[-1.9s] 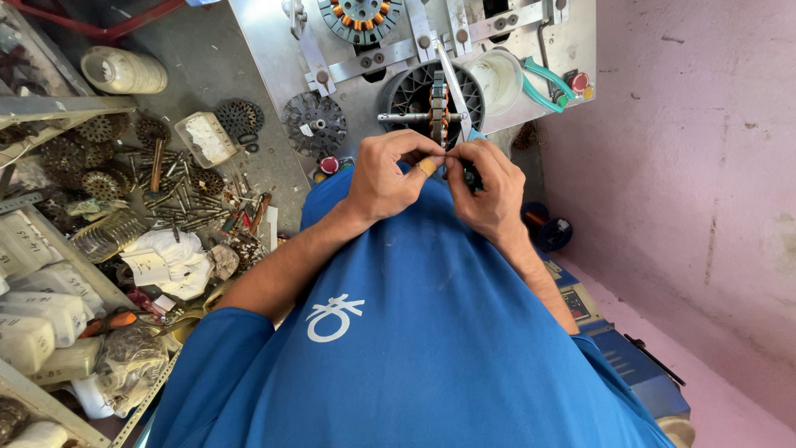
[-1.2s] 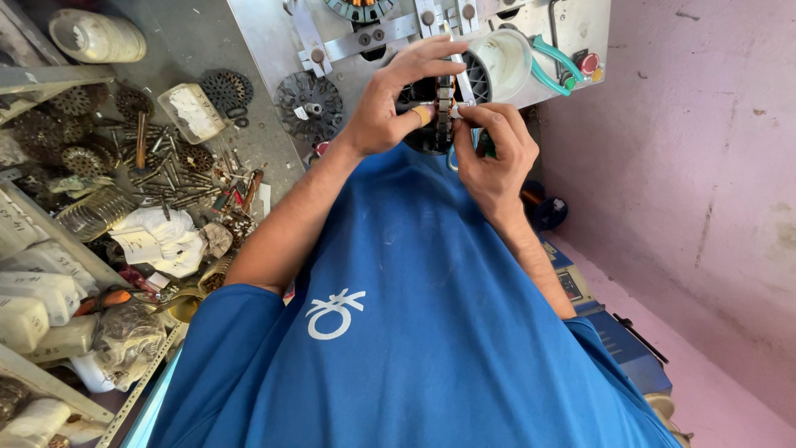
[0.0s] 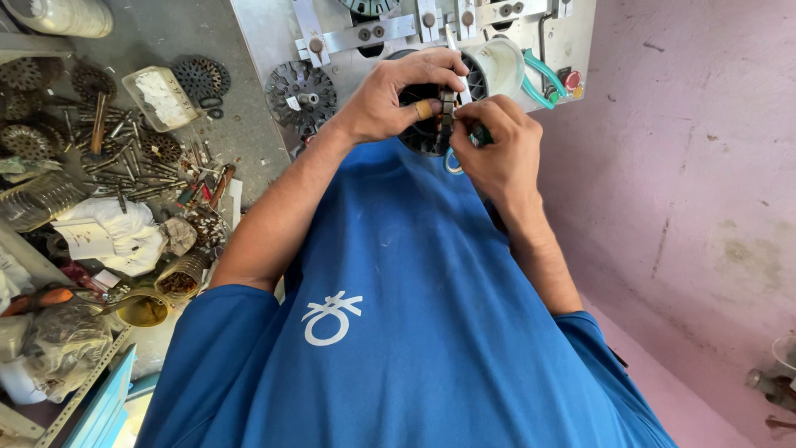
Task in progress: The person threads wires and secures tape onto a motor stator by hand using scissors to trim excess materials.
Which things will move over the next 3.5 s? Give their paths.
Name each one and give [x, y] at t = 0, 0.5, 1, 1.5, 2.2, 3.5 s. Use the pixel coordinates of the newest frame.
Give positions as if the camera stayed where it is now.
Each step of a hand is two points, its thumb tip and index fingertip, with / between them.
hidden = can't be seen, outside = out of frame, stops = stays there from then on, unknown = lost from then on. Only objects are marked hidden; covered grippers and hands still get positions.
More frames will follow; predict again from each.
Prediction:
copper-wound stator with shiny shaft: [446, 112] [441, 119] [436, 130] [430, 128] [473, 109] [275, 251]
translucent plastic cup: [498, 67] [498, 67] [498, 67] [498, 67] [500, 49] [128, 207]
small dark green-handled tool: [479, 134] [498, 113] [493, 105] [492, 123] [538, 53] [163, 221]
left hand: [443, 111]/[462, 87] [438, 115]/[459, 90] [438, 137]/[457, 102] [429, 125]/[449, 81] [449, 93]/[452, 68] outside
right hand: [458, 120]/[460, 110] [458, 121]/[462, 112] [454, 127]/[462, 114] [454, 126]/[468, 116] [512, 64]/[531, 41] [124, 225]/[101, 192]

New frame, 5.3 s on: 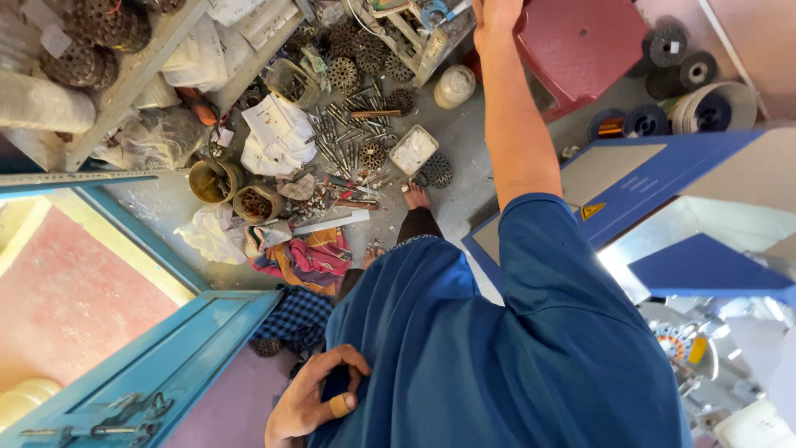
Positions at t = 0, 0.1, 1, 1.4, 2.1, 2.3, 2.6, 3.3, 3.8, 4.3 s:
copper-wound stator with shiny shaft: [526, 395] [526, 395] [526, 395] [638, 418] outside outside outside outside stops
black plastic spool: [568, 348] [568, 348] [568, 348] [570, 341] [619, 417] [622, 415] [665, 442] [676, 426] stops
blue-handled scissors: [614, 441] [614, 441] [614, 441] [642, 430] outside outside outside outside stops
metal hex key: outside outside outside outside outside [676, 441] [652, 417] [601, 366] [607, 345] [663, 371]
left hand: [359, 406]/[364, 373] [374, 414]/[378, 382] [561, 368]/[566, 348] [604, 349]/[597, 339] outside/[678, 436] [684, 446]/[683, 431] [694, 438]/[698, 422] [635, 359]/[636, 345] [745, 211]/[732, 209] [752, 268]/[776, 264]

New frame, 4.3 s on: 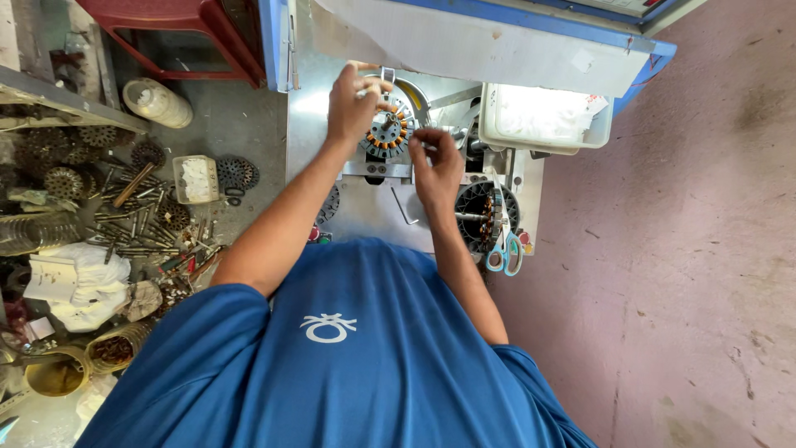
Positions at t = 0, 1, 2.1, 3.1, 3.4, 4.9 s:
metal hex key: [402, 208] [395, 202] [401, 207] [399, 181] [396, 186] hidden
left hand: [372, 90]/[382, 74] [395, 245]/[397, 237] [358, 208]/[360, 191] [392, 154]/[394, 147] [390, 155]/[391, 146] [386, 220]/[384, 212]
right hand: [411, 142]/[416, 137] [413, 227]/[405, 222] [398, 214]/[410, 200] [408, 182]/[401, 185] [402, 184]/[397, 192] [385, 117]/[397, 121]

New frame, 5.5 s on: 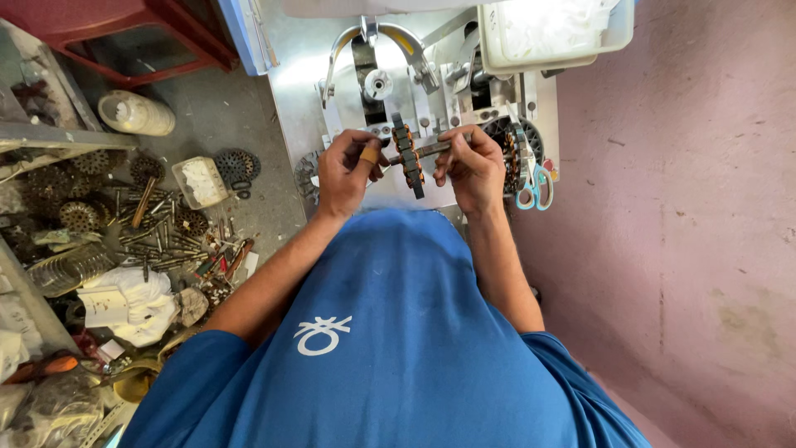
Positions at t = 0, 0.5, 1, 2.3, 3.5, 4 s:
copper-wound stator with shiny shaft: [511, 157] [511, 157] [511, 157] [461, 165] [463, 162] [477, 173]
black plastic spool: [512, 149] [512, 149] [512, 149] [489, 156] [462, 159] [467, 164]
blue-handled scissors: [529, 162] [529, 162] [529, 162] [499, 163] [490, 161] [496, 168]
copper-wound stator with dark shaft: [407, 156] [441, 229] [457, 257] [616, 160] [540, 136] [518, 175]
left hand: [375, 142]/[380, 141] [439, 231]/[438, 219] [449, 232]/[443, 218] [502, 165]/[496, 160] [487, 188]/[489, 153] [373, 295]/[361, 271]
right hand: [458, 136]/[447, 138] [479, 230]/[468, 227] [486, 266]/[481, 260] [637, 160]/[636, 159] [542, 140]/[548, 138] [526, 187]/[542, 171]

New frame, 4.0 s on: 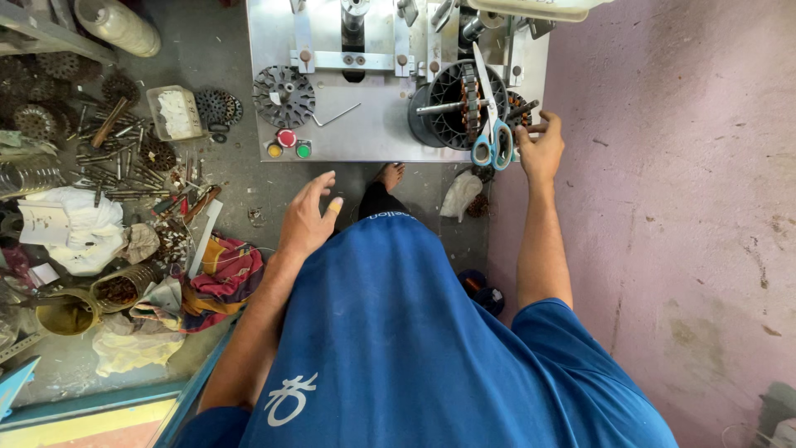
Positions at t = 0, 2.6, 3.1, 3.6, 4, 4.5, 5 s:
copper-wound stator with dark shaft: [515, 112] [534, 83] stops
small white insulation strip: hidden hidden hidden hidden [595, 2] [549, 36] [509, 45]
left hand: [339, 200]/[330, 172] [563, 31]/outside outside unknown

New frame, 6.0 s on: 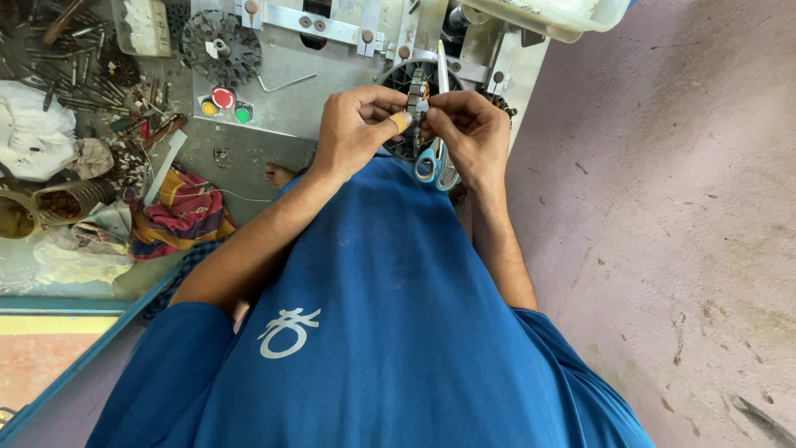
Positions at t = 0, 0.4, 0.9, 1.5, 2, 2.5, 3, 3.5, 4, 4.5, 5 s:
copper-wound stator with shiny shaft: [418, 106] [413, 105] [407, 88] [394, 103] [395, 115] [397, 132] [393, 139] [387, 148] stops
blue-handled scissors: [440, 131] [440, 131] [440, 131] [440, 131] [440, 131] [440, 131] [440, 131] [427, 148] [461, 191] [414, 188] [417, 188]
small white insulation strip: [419, 108] [412, 105] [408, 91] [401, 105] [397, 115] [397, 132] [408, 139] [423, 116] [430, 110] stops
left hand: [405, 113]/[407, 99] [399, 103]/[403, 97] [398, 94]/[400, 87] [390, 106]/[390, 103] [384, 112]/[388, 106] [384, 127]/[382, 123] [413, 148]/[414, 132] [423, 110]/[423, 101] [432, 112]/[438, 101] [426, 104]/[433, 93] [424, 105]/[431, 95]
right hand: [429, 110]/[432, 99] [420, 105]/[421, 102] [417, 102]/[416, 94] [416, 106]/[417, 106] [406, 125]/[410, 113] [414, 135]/[416, 129] [431, 154]/[447, 146] [401, 188]/[428, 168] [408, 216]/[416, 203] [371, 228]/[388, 213] [377, 232]/[392, 219]

